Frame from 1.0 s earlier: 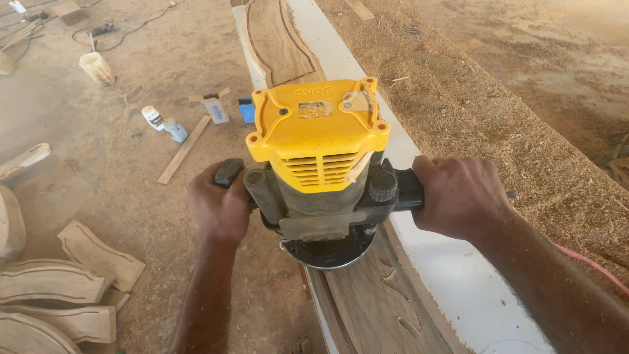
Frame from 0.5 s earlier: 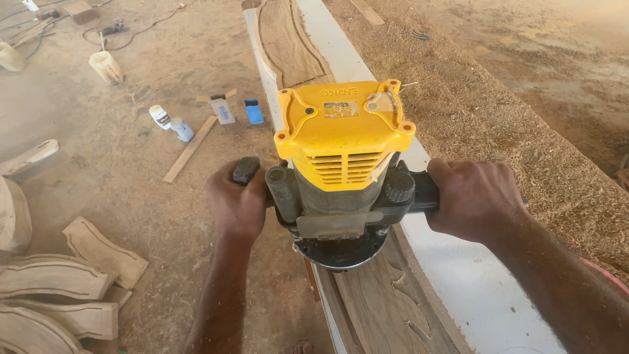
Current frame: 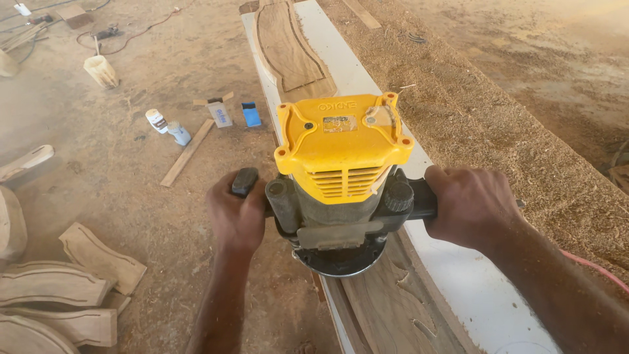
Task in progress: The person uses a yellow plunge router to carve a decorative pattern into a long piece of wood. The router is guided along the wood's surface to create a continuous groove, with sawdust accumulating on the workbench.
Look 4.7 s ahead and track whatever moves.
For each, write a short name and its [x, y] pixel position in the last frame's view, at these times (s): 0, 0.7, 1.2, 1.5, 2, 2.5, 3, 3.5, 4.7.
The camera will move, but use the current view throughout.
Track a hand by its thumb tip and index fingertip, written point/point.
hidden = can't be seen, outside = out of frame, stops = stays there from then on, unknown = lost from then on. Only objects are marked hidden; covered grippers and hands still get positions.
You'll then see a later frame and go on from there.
yellow plunge router: [341, 184] [345, 214] [371, 186] [409, 217] [369, 181] [393, 195] [409, 188] [405, 177] [428, 188]
left hand: [260, 183]/[259, 187] [254, 210]/[255, 208] [265, 179]/[261, 187] [285, 203]/[279, 203] [274, 168]/[264, 170] [289, 186]/[284, 191] [293, 185]/[286, 191] [281, 177]/[274, 181] [308, 187]/[301, 190]
right hand: [438, 210]/[443, 196] [447, 231]/[447, 214] [465, 210]/[476, 204] [484, 242]/[488, 232] [453, 215]/[469, 200] [461, 220]/[470, 201] [473, 221]/[485, 203] [486, 226]/[492, 200] [485, 213]/[493, 198]

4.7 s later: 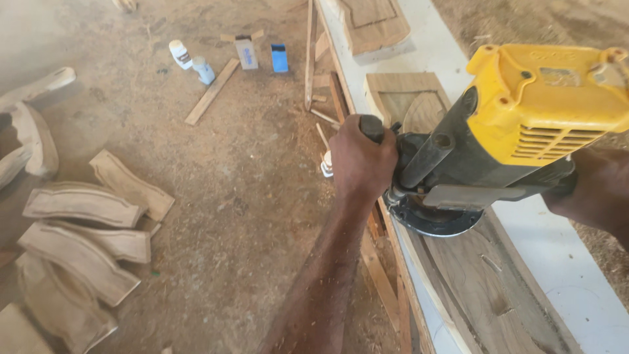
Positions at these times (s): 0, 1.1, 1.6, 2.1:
yellow plunge router: [496, 143] [498, 149] [491, 153] [493, 157]
left hand: [384, 127]/[373, 130] [382, 138]/[373, 141] [373, 144]/[365, 150] [371, 151]/[365, 154]

